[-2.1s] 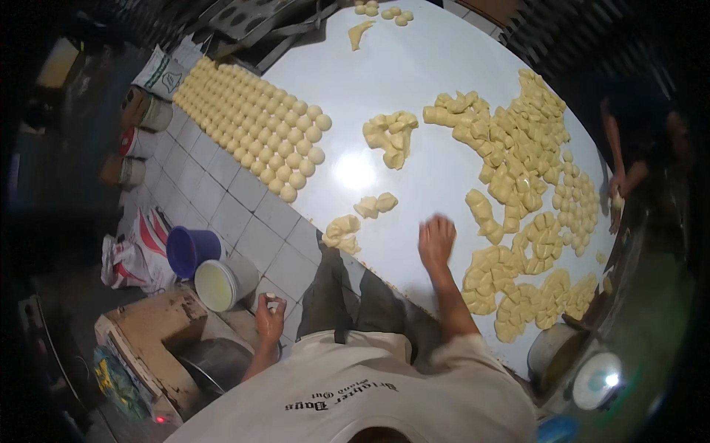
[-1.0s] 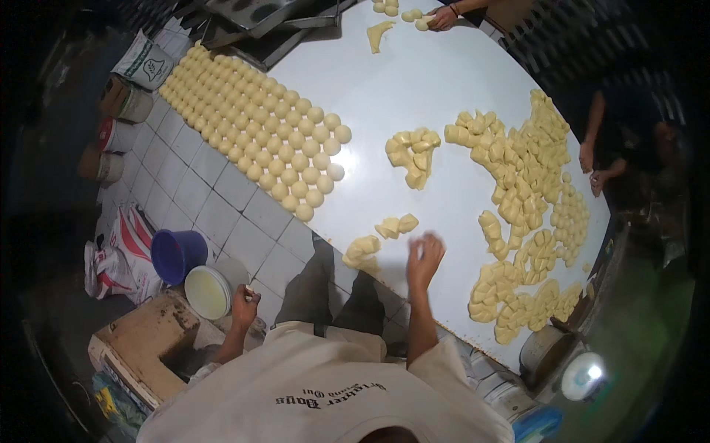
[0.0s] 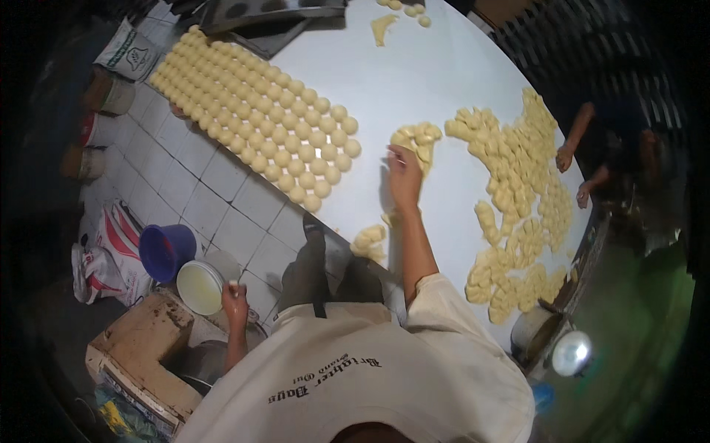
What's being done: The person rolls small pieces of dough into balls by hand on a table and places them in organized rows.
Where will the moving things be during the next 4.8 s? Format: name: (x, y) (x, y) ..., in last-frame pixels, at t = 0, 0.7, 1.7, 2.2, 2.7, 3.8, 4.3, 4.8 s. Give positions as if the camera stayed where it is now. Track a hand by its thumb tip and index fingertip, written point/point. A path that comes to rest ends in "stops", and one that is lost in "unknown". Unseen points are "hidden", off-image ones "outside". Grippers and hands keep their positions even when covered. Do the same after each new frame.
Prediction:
yellow dough ball: hidden (433, 262) (426, 256) (423, 252) (362, 136) stops
small lumpy strip of dough: (389, 219) (377, 211) (301, 300) (276, 269) (237, 272) (364, 278) (299, 313) hidden
left hand: (242, 287)/(236, 287) (378, 210)/(371, 198) (301, 301)/(286, 296) (275, 269)/(263, 265) (237, 271)/(225, 271) (377, 275)/(363, 260) (308, 319)/(299, 313) (312, 315)/(314, 323)
right hand: (385, 161)/(386, 153) (430, 252)/(438, 250) (412, 235)/(417, 235) (415, 253)/(420, 247) (364, 136)/(369, 130) (422, 252)/(430, 245) (416, 212)/(422, 213) (414, 239)/(419, 239)

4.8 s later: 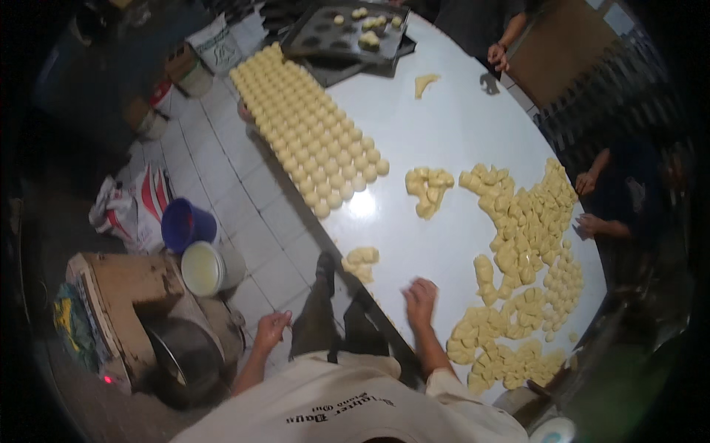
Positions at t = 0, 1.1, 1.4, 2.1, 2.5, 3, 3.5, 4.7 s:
yellow dough ball: hidden (419, 295) (411, 306) (423, 311) hidden hidden hidden (334, 220)
left hand: (289, 314)/(287, 324) (396, 276)/(395, 296) (404, 283)/(406, 304) (314, 287)/(315, 306) (243, 338)/(245, 354) (249, 337)/(251, 350) (254, 324)/(252, 338) (310, 255)/(309, 262)
right hand: (410, 280)/(416, 282) (409, 302)/(427, 281) (386, 320)/(418, 290) (410, 301)/(428, 298) (405, 289)/(411, 291) (432, 264)/(437, 267) (418, 275)/(424, 273) (382, 251)/(382, 238)

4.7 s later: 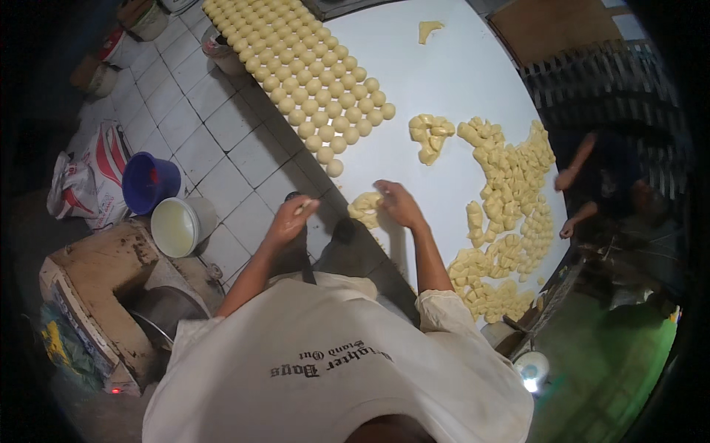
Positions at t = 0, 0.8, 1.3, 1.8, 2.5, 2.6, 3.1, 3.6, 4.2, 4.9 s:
yellow dough ball: (377, 200) (439, 226) hidden hidden hidden hidden (416, 233) (364, 201) (400, 223) hidden
left hand: (313, 206)/(310, 212) (340, 205)/(338, 200) (265, 326)/(264, 331) (273, 304)/(275, 308) (273, 306)/(275, 312) (272, 307)/(275, 314) (249, 273)/(248, 283) (325, 176)/(329, 188) (383, 191)/(383, 214) (249, 307)/(255, 319)
right hand: (381, 195)/(380, 183) (432, 223)/(439, 215) (412, 215)/(417, 214) (419, 193)/(423, 194) (418, 187)/(423, 188) (406, 203)/(410, 205) (405, 233)/(412, 227) (355, 208)/(374, 184) (365, 215)/(389, 200) (390, 232)/(396, 232)

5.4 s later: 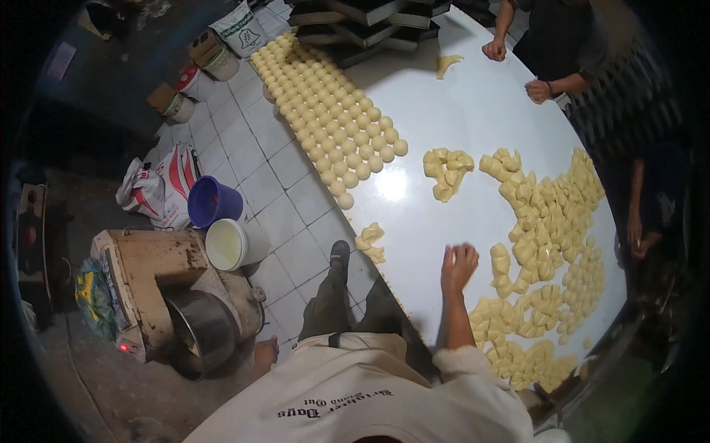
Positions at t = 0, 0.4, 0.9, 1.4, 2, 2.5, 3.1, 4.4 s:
yellow dough ball: hidden (431, 276) (358, 191) stops
yellow dough ball: hidden hidden hidden (370, 250) (426, 303) hidden hidden (371, 181)
left hand: (274, 335)/(274, 348) (276, 325)/(276, 340) (247, 314)/(249, 326) (318, 240)/(319, 247) (365, 218)/(368, 230) (285, 303)/(287, 317) (286, 315)/(288, 331) (252, 283)/(253, 297)
right hand: (440, 251)/(446, 253) (423, 279)/(430, 269) (363, 198)/(366, 191) (367, 251)/(385, 246) (421, 301)/(430, 300) (416, 275)/(420, 274) (411, 252)/(416, 254) (369, 188)/(380, 177)

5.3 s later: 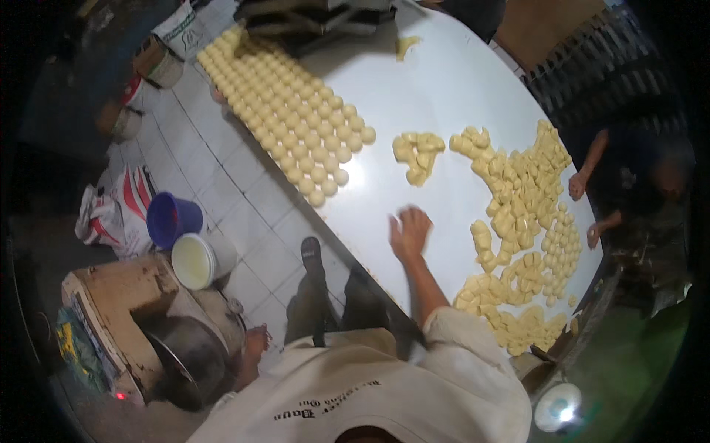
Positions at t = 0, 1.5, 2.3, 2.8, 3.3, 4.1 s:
left hand: (262, 321)/(268, 335) (350, 190)/(348, 182) (337, 194)/(337, 187) (323, 211)/(325, 208) (304, 254)/(303, 257) (282, 311)/(280, 316)
right hand: (390, 218)/(401, 215) (414, 220)/(418, 221) (356, 171)/(359, 166) (414, 192)/(423, 187) (414, 222)/(425, 225) (402, 217)/(404, 220)

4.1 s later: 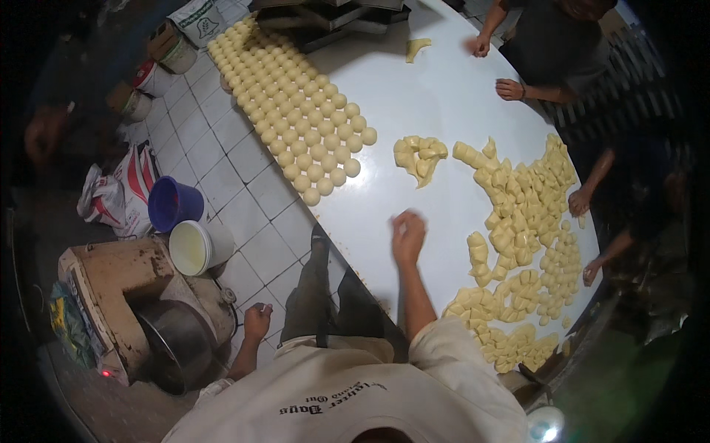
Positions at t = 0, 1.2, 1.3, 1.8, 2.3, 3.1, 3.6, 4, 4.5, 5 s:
yellow dough ball: hidden (389, 186) (366, 159) (358, 157) stops
yellow dough piece: hidden hidden hidden (420, 169) (432, 245) (402, 297) hidden hidden hidden hidden
left hand: (270, 307)/(268, 312) (246, 246)/(245, 255) (241, 250)/(240, 259) (239, 258)/(242, 268) (262, 266)/(263, 276) (314, 267)/(312, 274) (270, 300)/(269, 309) (270, 309)/(271, 318) (282, 299)/(283, 307) (284, 297)/(289, 293)
right hand: (395, 221)/(397, 224) (380, 187)/(398, 180) (365, 164)/(380, 156) (423, 168)/(435, 172) (435, 243)/(433, 241) (399, 307)/(408, 305) (399, 280)/(403, 281) (415, 255)/(421, 257) (385, 277)/(391, 278) (430, 257)/(435, 259)

